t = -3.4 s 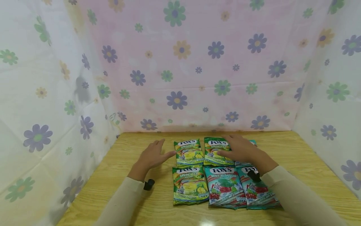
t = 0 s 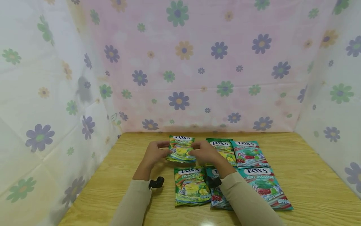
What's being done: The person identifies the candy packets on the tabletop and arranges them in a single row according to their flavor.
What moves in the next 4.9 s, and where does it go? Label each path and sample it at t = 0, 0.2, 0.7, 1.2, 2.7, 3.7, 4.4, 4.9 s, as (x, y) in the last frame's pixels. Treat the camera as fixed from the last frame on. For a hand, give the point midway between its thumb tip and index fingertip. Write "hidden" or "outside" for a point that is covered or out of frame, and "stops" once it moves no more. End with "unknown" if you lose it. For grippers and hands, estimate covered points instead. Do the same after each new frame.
green Fox's candy packet: (182, 149) (179, 149) (170, 146) (160, 145) (141, 149) stops
left hand: (168, 146) (165, 146) (156, 143) (145, 142) (122, 148) (123, 151) (124, 144) (127, 141)
right hand: (186, 148) (183, 148) (174, 148) (164, 147) (140, 154) (140, 154) (139, 154) (144, 150)

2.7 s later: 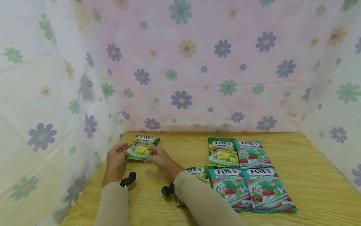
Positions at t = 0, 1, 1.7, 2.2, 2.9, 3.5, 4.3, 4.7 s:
left hand: (124, 147) (125, 150) (126, 143) (129, 141) (136, 134) (154, 133) (195, 140) (206, 143)
right hand: (142, 153) (142, 153) (141, 153) (147, 150) (164, 144) (184, 142) (211, 138) (219, 140)

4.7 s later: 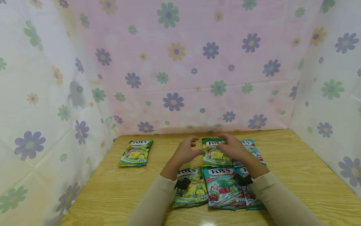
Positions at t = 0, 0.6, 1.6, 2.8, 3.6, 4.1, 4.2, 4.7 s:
green Fox's candy packet: (217, 152) (216, 153) (213, 152) (211, 151) (207, 147) (200, 147) (198, 147) (190, 147)
left hand: (199, 144) (203, 149) (198, 150) (198, 147) (193, 144) (186, 143) (185, 143) (177, 143)
right hand: (212, 140) (214, 148) (212, 147) (212, 144) (208, 140) (201, 140) (200, 140) (192, 141)

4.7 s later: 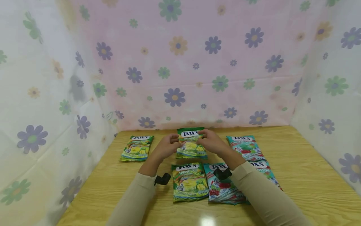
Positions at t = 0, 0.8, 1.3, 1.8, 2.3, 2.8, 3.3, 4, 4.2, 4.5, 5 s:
green Fox's candy packet: (191, 143) (179, 144) (172, 144) (167, 145) (164, 146) stops
left hand: (178, 139) (166, 138) (158, 137) (154, 138) (151, 140) (149, 141) (149, 140) (150, 140) (152, 138) (156, 138) (165, 141)
right hand: (193, 137) (181, 138) (173, 139) (168, 139) (165, 141) (163, 142) (162, 144) (162, 145) (162, 144) (166, 143) (174, 145)

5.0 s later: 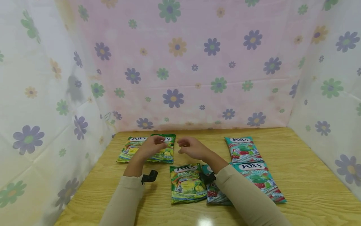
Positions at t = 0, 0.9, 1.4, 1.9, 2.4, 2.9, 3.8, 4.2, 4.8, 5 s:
green Fox's candy packet: (188, 183) (188, 183) (188, 183) (189, 184) (187, 183) (186, 176) (187, 169) (186, 166) (186, 155) (186, 152)
left hand: (163, 142) (176, 154) (176, 162) (178, 165) (178, 168) (177, 160) (172, 166) (170, 163) (170, 147) (171, 145)
right hand: (173, 146) (184, 154) (189, 161) (189, 161) (186, 159) (187, 159) (190, 154) (193, 159) (191, 156) (191, 153)

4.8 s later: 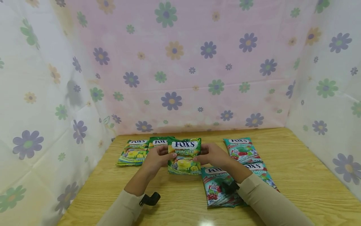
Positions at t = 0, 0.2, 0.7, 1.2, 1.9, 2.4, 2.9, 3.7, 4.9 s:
green Fox's candy packet: (184, 156) (185, 154) (185, 145) (185, 139) (185, 143) (186, 148) (186, 151) stops
left hand: (169, 149) (170, 147) (170, 146) (170, 141) (170, 145) (170, 149) (170, 151) (170, 150) (173, 148)
right hand: (190, 158) (190, 154) (191, 143) (194, 138) (194, 142) (194, 145) stops

